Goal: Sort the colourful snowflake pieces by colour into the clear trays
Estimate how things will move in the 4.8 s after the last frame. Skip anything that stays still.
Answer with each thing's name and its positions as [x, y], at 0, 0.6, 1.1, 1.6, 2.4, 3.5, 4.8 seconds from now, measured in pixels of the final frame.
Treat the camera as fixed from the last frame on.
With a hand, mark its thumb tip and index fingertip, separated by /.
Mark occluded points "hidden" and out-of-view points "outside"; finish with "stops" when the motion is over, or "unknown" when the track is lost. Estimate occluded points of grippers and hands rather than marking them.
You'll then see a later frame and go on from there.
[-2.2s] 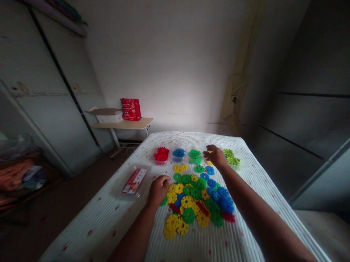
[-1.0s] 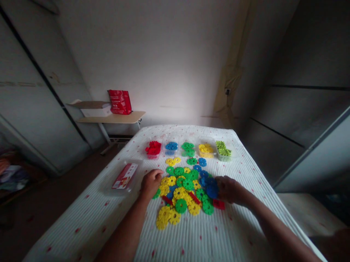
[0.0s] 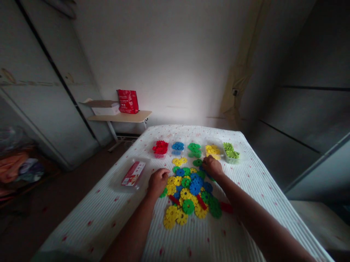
red stick piece: hidden [225, 188] [228, 204] [229, 204] [183, 157] hidden hidden
left hand: [166, 174]/[170, 173] [166, 174]/[170, 173] [166, 175]/[170, 173] [166, 174]/[170, 173] [165, 173]/[169, 172] [194, 184]/[198, 183] [204, 209]/[206, 211]
right hand: [203, 163]/[204, 164] [231, 190]/[230, 195] [234, 208]/[229, 206] [233, 205]/[232, 206] [184, 161]/[182, 157] [225, 173]/[222, 175] [225, 173]/[223, 175]

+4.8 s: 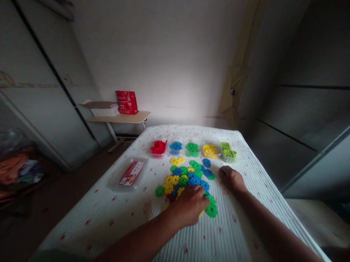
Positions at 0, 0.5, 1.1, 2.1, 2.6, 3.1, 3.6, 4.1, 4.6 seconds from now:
red stick piece: [171, 198] [171, 198] [171, 198] [164, 172] hidden hidden hidden hidden hidden
left hand: [200, 208]/[202, 209] [178, 167]/[180, 166] [166, 153]/[166, 151] [162, 176]/[162, 177] [158, 140]/[159, 140] [165, 169]/[168, 169] stops
right hand: [221, 172]/[220, 174] [221, 172]/[220, 175] [221, 172]/[219, 174] [221, 172]/[220, 175] [221, 172]/[220, 175] [221, 172]/[220, 174] [221, 172]/[219, 174] [221, 171]/[219, 173] [213, 174]/[212, 169]

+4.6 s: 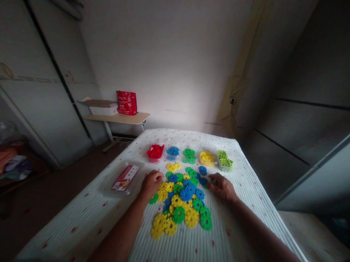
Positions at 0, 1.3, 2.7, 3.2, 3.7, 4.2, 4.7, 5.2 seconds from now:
green snowflake piece: [207, 186] [207, 186] [207, 186] [206, 184] [206, 181] [192, 174] [193, 160] hidden
right hand: [209, 184]/[208, 178] [199, 186]/[197, 179] [210, 175]/[208, 177] [205, 181]/[205, 178] [204, 184]/[204, 181] [191, 174]/[194, 172] [192, 163]/[193, 161] [195, 168]/[195, 170]

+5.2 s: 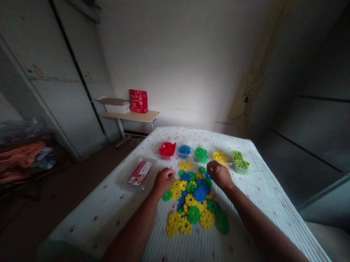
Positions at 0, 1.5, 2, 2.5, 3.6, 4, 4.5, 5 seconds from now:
yellow snowflake piece: [190, 165] [185, 165] [193, 167] [218, 155] hidden hidden hidden hidden
blue snowflake piece: [200, 195] [200, 195] [200, 195] [200, 195] [200, 193] [198, 191] [195, 189] [184, 167]
left hand: [172, 175]/[176, 175] [170, 172]/[173, 171] [170, 173]/[173, 172] [170, 173]/[173, 172] [204, 206]/[201, 192] [200, 198]/[200, 187] [196, 194]/[199, 182] [184, 171]/[185, 163]
right hand: [209, 167]/[208, 169] [187, 172]/[183, 165] [196, 171]/[193, 167] [219, 156]/[219, 150] [224, 189]/[221, 192] stops

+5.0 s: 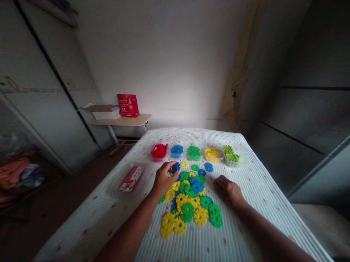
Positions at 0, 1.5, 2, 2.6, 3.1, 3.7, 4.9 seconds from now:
pile of mixed snowflake pieces: [189, 199] [189, 199] [185, 198] [189, 197] [194, 194] [195, 191] [199, 192]
left hand: [176, 172]/[177, 163] [162, 179]/[167, 178] [162, 179]/[167, 178] [162, 179]/[166, 178] [162, 179]/[167, 178] [162, 179]/[166, 179] [181, 183]/[190, 179]
right hand: [216, 184]/[215, 188] [216, 185]/[215, 187] [190, 226]/[180, 202] [205, 205]/[200, 190] [169, 239]/[159, 226] [213, 197]/[208, 185] [214, 190]/[210, 182]

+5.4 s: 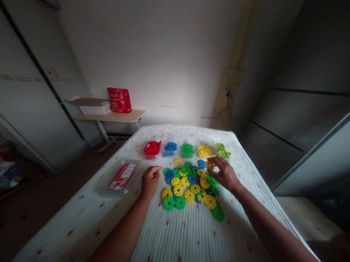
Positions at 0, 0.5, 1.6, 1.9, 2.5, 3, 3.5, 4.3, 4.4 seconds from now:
yellow snowflake piece: [211, 165] [203, 149] hidden hidden hidden hidden hidden hidden hidden
blue snowflake piece: hidden hidden [218, 176] [218, 175] [218, 175] [218, 175] [208, 165] [198, 165] [194, 169]
left hand: [156, 173]/[161, 169] [157, 173]/[162, 171] [157, 173]/[161, 170] [157, 173]/[161, 170] [170, 179]/[170, 171] [168, 177]/[170, 172] [161, 171]/[164, 171] [163, 173]/[165, 171] [164, 173]/[166, 170]
right hand: [209, 168]/[206, 159] [209, 165]/[205, 164] [222, 180]/[214, 171] [221, 179]/[214, 171] [220, 179]/[214, 172] [219, 178]/[215, 172] [207, 166]/[207, 163] [198, 167]/[199, 161] [194, 171]/[194, 163]

